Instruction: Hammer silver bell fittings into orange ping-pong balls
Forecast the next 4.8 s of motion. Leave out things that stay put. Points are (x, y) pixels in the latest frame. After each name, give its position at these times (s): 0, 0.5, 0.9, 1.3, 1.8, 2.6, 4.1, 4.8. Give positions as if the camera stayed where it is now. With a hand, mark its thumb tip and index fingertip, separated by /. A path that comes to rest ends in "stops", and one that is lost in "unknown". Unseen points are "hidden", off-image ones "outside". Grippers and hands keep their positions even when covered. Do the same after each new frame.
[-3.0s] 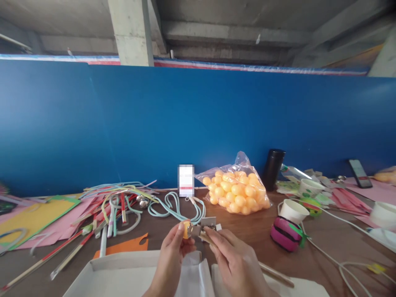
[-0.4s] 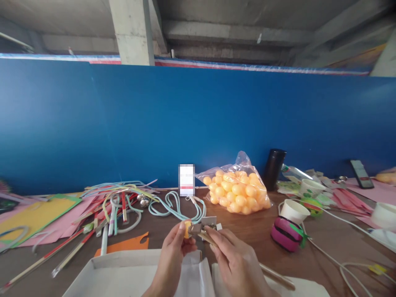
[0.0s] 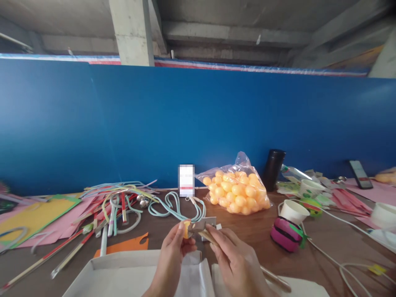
wooden-handled hammer: (240, 257) (240, 256) (242, 256) (240, 255) (238, 256) (240, 255) (279, 257) (291, 277)
right hand: (217, 246)/(206, 227) (220, 244)/(210, 225) (218, 246)/(205, 229) (217, 247)/(204, 230) (218, 250)/(201, 234) (219, 244)/(209, 226) (253, 236)/(245, 229) (242, 227)/(237, 222)

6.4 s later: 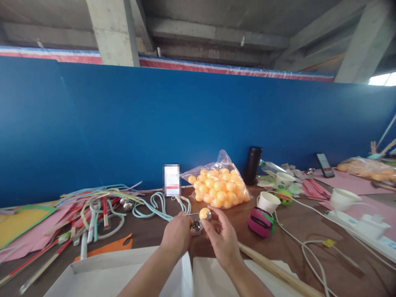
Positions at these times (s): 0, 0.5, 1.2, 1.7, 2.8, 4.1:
orange ping-pong ball with silver fittings: (205, 215) (202, 217) (196, 224) (195, 225) stops
right hand: (206, 220)/(208, 207) (204, 222)/(205, 210) (195, 227)/(197, 217) (196, 231)/(197, 217) (197, 234)/(197, 218) (196, 236)/(196, 218)

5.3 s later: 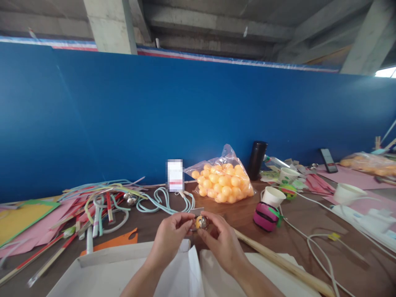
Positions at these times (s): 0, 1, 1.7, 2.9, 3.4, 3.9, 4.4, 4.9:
left hand: (193, 220)/(195, 217) (193, 224)/(199, 222) (194, 225)/(198, 225) (193, 227)/(199, 227) stops

